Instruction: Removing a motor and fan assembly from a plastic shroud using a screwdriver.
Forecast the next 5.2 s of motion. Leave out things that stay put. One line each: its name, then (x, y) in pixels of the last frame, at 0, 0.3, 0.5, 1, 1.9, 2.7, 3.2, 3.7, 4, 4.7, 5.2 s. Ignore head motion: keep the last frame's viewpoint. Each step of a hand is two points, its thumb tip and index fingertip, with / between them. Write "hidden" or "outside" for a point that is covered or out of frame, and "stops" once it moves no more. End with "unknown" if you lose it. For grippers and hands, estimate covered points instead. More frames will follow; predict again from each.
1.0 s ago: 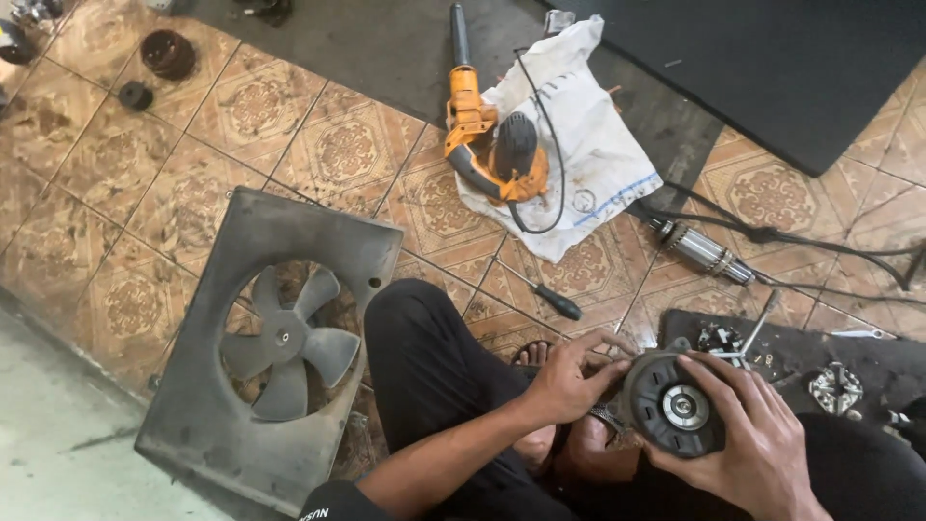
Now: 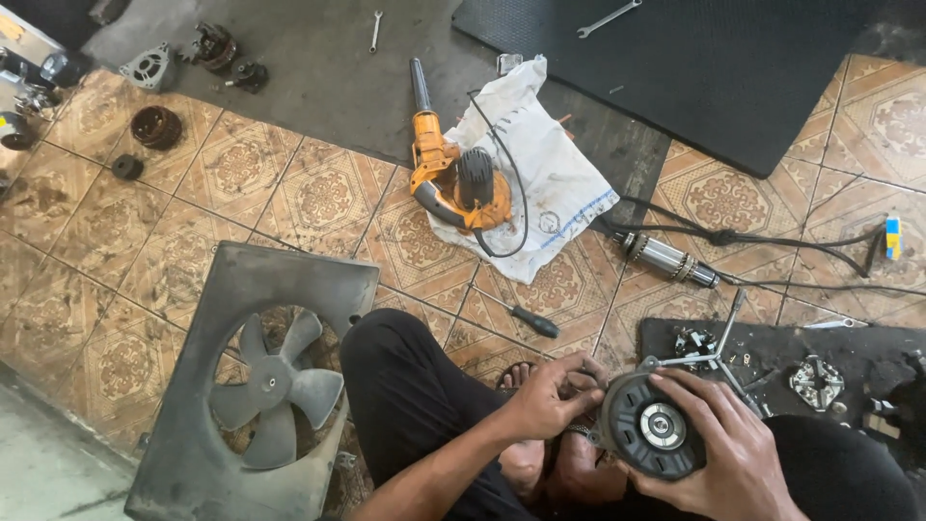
round dark gray fan motor: (655, 424) (655, 428) (654, 428) (654, 431) (655, 428) (530, 340) (476, 367) (471, 371) (474, 379) (465, 357) (465, 357)
left hand: (599, 399)/(603, 385) (602, 402)/(604, 391) (600, 403)/(605, 391) (599, 403)/(603, 394) (600, 400)/(605, 389) (533, 331)/(503, 335) (477, 357)/(459, 371) (466, 365)/(460, 379) (465, 366)/(465, 377) (507, 329)/(480, 330) (513, 328)/(501, 331)
right hand: (632, 469)/(658, 378) (630, 472)/(657, 381) (629, 472)/(656, 381) (628, 477)/(656, 383) (633, 465)/(658, 383) (685, 345)/(718, 305) (671, 355)/(682, 330) (686, 353)/(694, 329) (688, 350)/(697, 325) (652, 333)/(660, 314) (626, 315)/(636, 295)

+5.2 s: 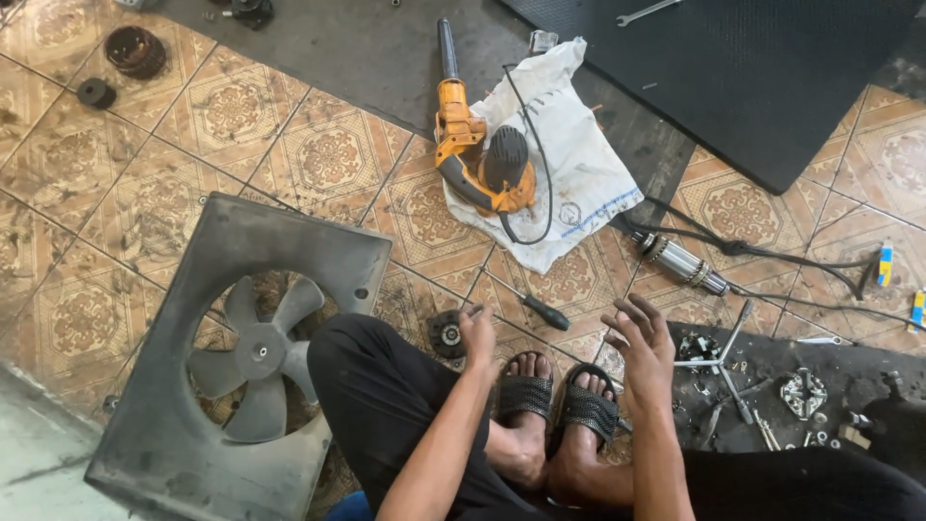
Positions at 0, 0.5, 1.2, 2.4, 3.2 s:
left hand: (494, 307)/(481, 306) (504, 306)/(493, 302) (502, 305)/(495, 303) (556, 289)/(554, 278) (597, 289)/(612, 287)
right hand: (622, 317)/(634, 296) (616, 316)/(626, 299) (612, 319)/(619, 302) (633, 320)/(638, 303) (737, 353)/(743, 321)

